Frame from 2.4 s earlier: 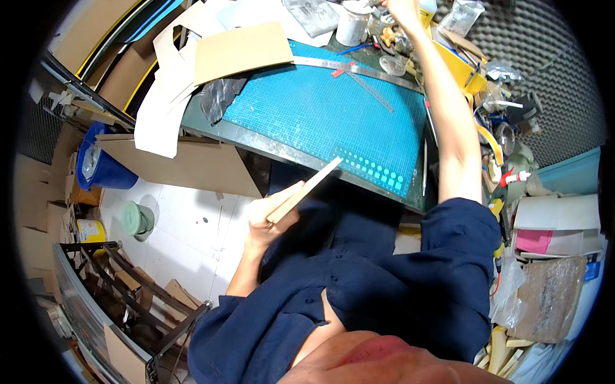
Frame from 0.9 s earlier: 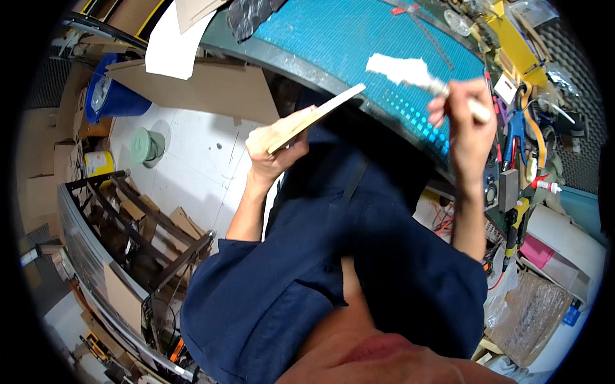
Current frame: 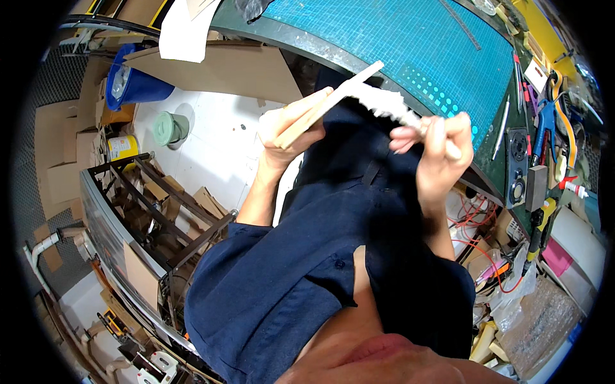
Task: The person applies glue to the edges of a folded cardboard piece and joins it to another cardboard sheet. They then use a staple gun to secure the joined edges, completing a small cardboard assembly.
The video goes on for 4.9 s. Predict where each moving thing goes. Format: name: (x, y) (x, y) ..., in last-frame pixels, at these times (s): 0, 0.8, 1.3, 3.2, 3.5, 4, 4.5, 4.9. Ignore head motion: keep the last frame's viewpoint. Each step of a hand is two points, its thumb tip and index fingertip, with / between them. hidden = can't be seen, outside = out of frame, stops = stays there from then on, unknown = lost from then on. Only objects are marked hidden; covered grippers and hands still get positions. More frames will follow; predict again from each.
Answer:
glue-crusted brush: (402, 114) (414, 105) (418, 90) hidden hidden hidden hidden outside
brown cardboard panel with glued edge: (327, 104) (330, 104) (316, 100) (332, 101) (335, 99) (341, 102) (337, 98) (338, 97)
right hand: (438, 116)/(433, 126) (452, 109)/(443, 120) (445, 94)/(441, 107) unknown

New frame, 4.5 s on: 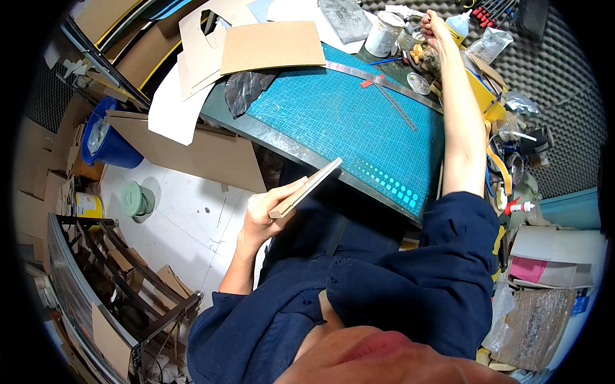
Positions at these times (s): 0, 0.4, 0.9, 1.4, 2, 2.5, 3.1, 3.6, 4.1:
glue-crusted brush: (410, 12) (442, 76) (378, 182) (373, 184) (351, 207) (341, 229) (353, 206) (356, 207) (338, 248)
right hand: (428, 10)/(428, 19) (475, 81)/(452, 81) (406, 201)/(398, 201) (402, 201)/(395, 203) (381, 216)/(379, 218) (370, 233)/(370, 241) (382, 211)/(381, 219) (385, 210)/(382, 219) (376, 251)/(371, 252)

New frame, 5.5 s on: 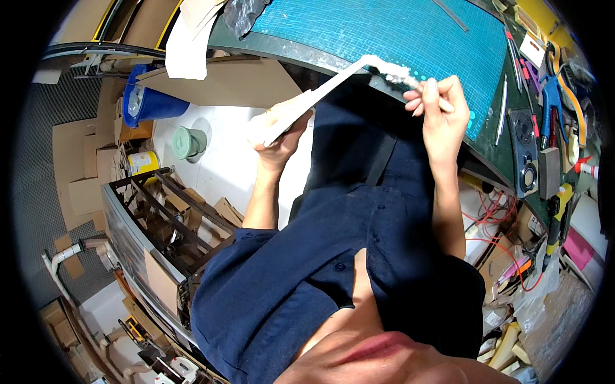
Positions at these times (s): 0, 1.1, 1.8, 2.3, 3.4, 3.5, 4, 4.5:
glue-crusted brush: (406, 78) (410, 93) (371, 15) hidden hidden hidden hidden hidden
brown cardboard panel with glued edge: (307, 103) (324, 111) (318, 115) (317, 104) (316, 100) stops
left hand: (309, 112)/(301, 99) (318, 122)/(315, 100) (315, 125)/(325, 106) (309, 121)/(318, 98) (304, 113)/(309, 92) (307, 111)/(307, 91) (302, 113)/(309, 91) (307, 109)/(312, 90)
right hand: (428, 82)/(428, 96) (464, 75)/(446, 93) (415, 64)/(390, 47) unknown

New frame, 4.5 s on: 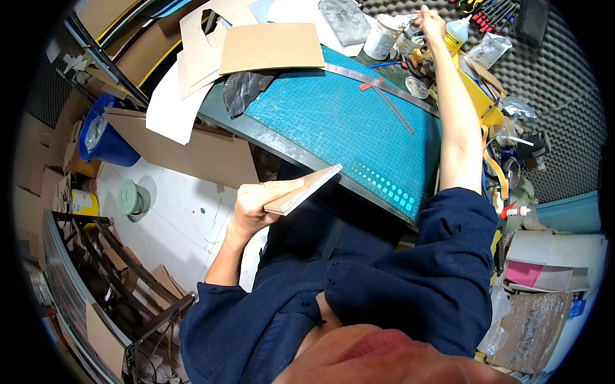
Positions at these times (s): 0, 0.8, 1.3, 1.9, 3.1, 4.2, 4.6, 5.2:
glue-crusted brush: (407, 19) (395, 13) (395, 11) (422, 99) (326, 233) (375, 178) (416, 124) (394, 17)
brown cardboard panel with glued edge: (301, 190) (298, 188) (298, 189) (299, 189) (294, 191) (297, 186) (297, 182) (257, 192)
left hand: (288, 197)/(296, 183) (284, 196)/(292, 181) (287, 198)/(293, 181) (290, 197)/(296, 181) (283, 198)/(287, 180) (291, 195)/(293, 181) (293, 194)/(296, 177) (253, 188)/(248, 179)
right hand: (423, 8)/(417, 12) (414, 4)/(405, 7) (413, 7)/(408, 11) (458, 114)/(445, 106) (348, 243)/(365, 239) (392, 190)/(392, 192) (436, 143)/(436, 138) (397, 9)/(404, 13)

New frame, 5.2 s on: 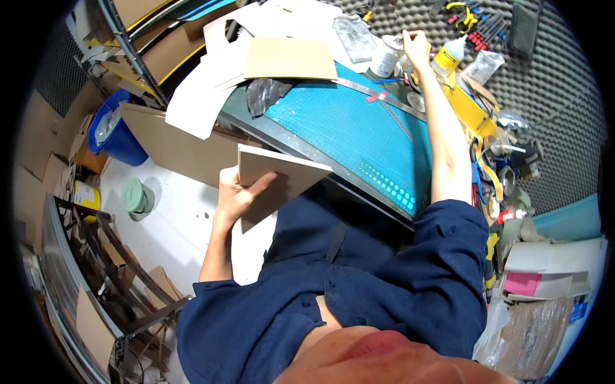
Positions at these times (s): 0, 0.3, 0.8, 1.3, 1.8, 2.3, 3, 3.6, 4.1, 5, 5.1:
brown cardboard panel with glued edge: (275, 180) (254, 169) (254, 134) (277, 96) (286, 80) (293, 85) (339, 82) (354, 131) (379, 152) (394, 172) (396, 171)
brown cardboard panel with glued edge: hidden hidden hidden (222, 127) (242, 105) (245, 128) (300, 104) stops
rectangular brown cardboard sheet: (290, 59) (290, 59) (286, 58) (429, 104) (454, 174) (449, 176) (442, 178) (454, 182) (464, 191) (476, 200) (478, 200)
left hand: (272, 176)/(268, 168) (247, 158)/(243, 155) (247, 115)/(241, 98) (289, 77)/(281, 57) (304, 56)/(288, 30) (296, 117)/(288, 64) (315, 127)/(314, 62) (336, 165)/(341, 105) (348, 173)/(376, 143) (384, 166)/(396, 148) (385, 166)/(397, 148)
right hand: (402, 31)/(409, 35) (395, 31)/(410, 34) (326, 57)/(326, 67) (449, 136)/(449, 153) (450, 222)/(446, 218) (444, 225)/(443, 218) (423, 231)/(427, 227) (420, 228)/(428, 225) (419, 214)/(441, 207) (441, 206)/(473, 196) (439, 202)/(473, 193)

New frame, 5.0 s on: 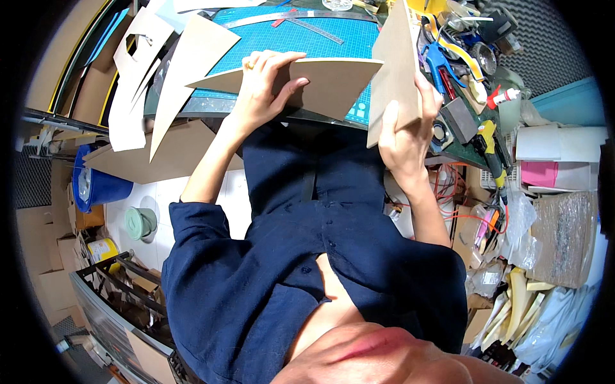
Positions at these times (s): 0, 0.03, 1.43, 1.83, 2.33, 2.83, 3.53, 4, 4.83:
brown cardboard panel with glued edge: (317, 84) (318, 82) (269, 82) (271, 82) (283, 94) (281, 91) (283, 94) (271, 89) (270, 84)
rectangular brown cardboard sheet: (394, 69) (393, 68) (362, 103) (357, 101) (369, 113) (367, 108) (367, 114) (365, 107) (381, 68)
left hand: (304, 82)/(303, 56) (305, 81)/(304, 56) (379, 84)/(397, 71) (377, 83)/(393, 73) (393, 96)/(409, 84) (380, 92)/(401, 81) (384, 99)/(409, 84) (373, 93)/(399, 79) (373, 94)/(391, 83)
right hand: (392, 102)/(426, 76) (388, 99)/(425, 72) (369, 118)/(379, 100) (339, 134)/(348, 120) (351, 136)/(358, 127) (348, 134)/(351, 130) (347, 136)/(350, 134) (345, 134)/(348, 132) (342, 134)/(346, 134)

